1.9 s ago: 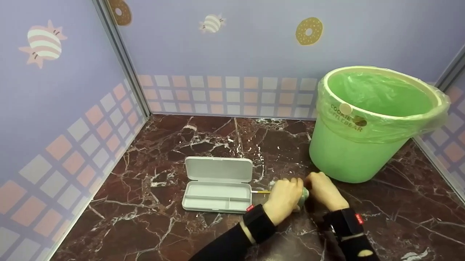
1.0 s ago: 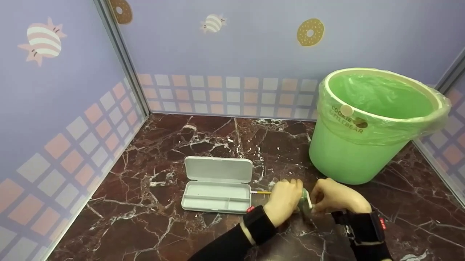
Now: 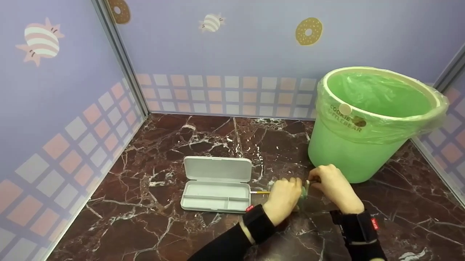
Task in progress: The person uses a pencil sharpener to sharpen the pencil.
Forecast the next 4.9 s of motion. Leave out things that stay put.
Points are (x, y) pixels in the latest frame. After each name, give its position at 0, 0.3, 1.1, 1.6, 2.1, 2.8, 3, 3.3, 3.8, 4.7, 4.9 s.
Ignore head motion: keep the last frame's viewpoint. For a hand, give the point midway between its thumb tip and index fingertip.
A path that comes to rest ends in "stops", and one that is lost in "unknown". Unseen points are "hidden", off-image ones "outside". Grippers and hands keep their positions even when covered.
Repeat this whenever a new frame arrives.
right hand: (308, 181) (304, 180) (307, 207) (313, 201) (312, 188) (304, 181) (306, 186) (307, 200) (313, 207) (307, 179) (305, 178)

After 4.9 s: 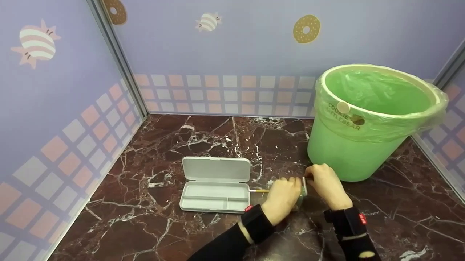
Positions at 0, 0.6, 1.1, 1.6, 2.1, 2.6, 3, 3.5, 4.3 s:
right hand: (304, 177) (306, 193) (309, 206) (312, 200) (308, 183) (305, 177) (305, 182) (306, 197) (304, 200)

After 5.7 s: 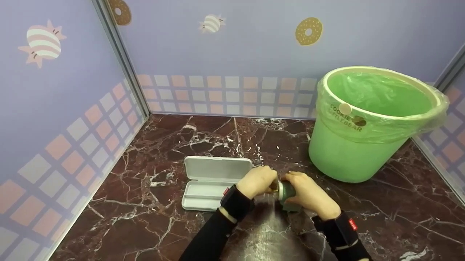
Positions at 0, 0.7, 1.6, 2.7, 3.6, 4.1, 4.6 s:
yellow pencil: (270, 190) (267, 190) (267, 190) (250, 184) (248, 176) (239, 174) (223, 185)
left hand: (270, 187) (266, 187) (262, 189) (243, 182) (245, 176) (235, 174) (218, 183)

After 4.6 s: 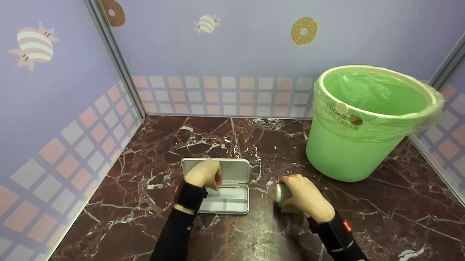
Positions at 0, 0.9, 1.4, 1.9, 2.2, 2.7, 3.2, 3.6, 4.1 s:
yellow pencil: (220, 186) (216, 194) stops
left hand: (215, 185) (213, 177) (216, 176) (246, 188) (266, 189) (276, 196) stops

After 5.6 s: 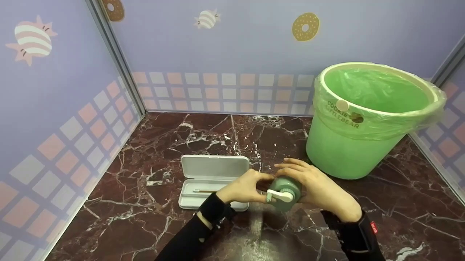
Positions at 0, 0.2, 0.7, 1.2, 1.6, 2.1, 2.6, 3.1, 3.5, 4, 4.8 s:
green hand-crank pencil sharpener: (284, 192) (283, 189) (283, 174) (277, 167) (276, 164) (278, 165) (269, 159) (265, 156) (268, 158) (271, 161) (278, 166)
clear plastic shavings drawer: hidden hidden hidden hidden hidden (291, 177) (294, 171) (308, 167) (317, 158) (337, 144) (380, 121)
left hand: (274, 189) (276, 187) (278, 182) (276, 172) (273, 170) (274, 173) (266, 165) (262, 162) (264, 164) (267, 168) (271, 174)
right hand: (282, 189) (283, 186) (281, 172) (284, 162) (279, 170) (281, 171) (296, 167) (311, 162) (320, 157) (340, 145) (388, 120)

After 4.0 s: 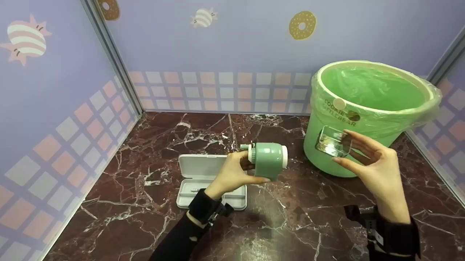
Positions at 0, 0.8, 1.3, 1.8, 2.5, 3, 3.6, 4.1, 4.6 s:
green hand-crank pencil sharpener: (268, 159) (275, 165) (276, 166) (276, 166) (276, 167) (276, 167) (276, 167) (272, 161) (266, 154)
clear plastic shavings drawer: (333, 142) (376, 119) (387, 94) (384, 91) (377, 93) (373, 91) (370, 91) (344, 106) (303, 156)
right hand: (337, 143) (384, 118) (391, 92) (381, 87) (369, 83) (365, 82) (364, 88) (351, 107) (308, 155)

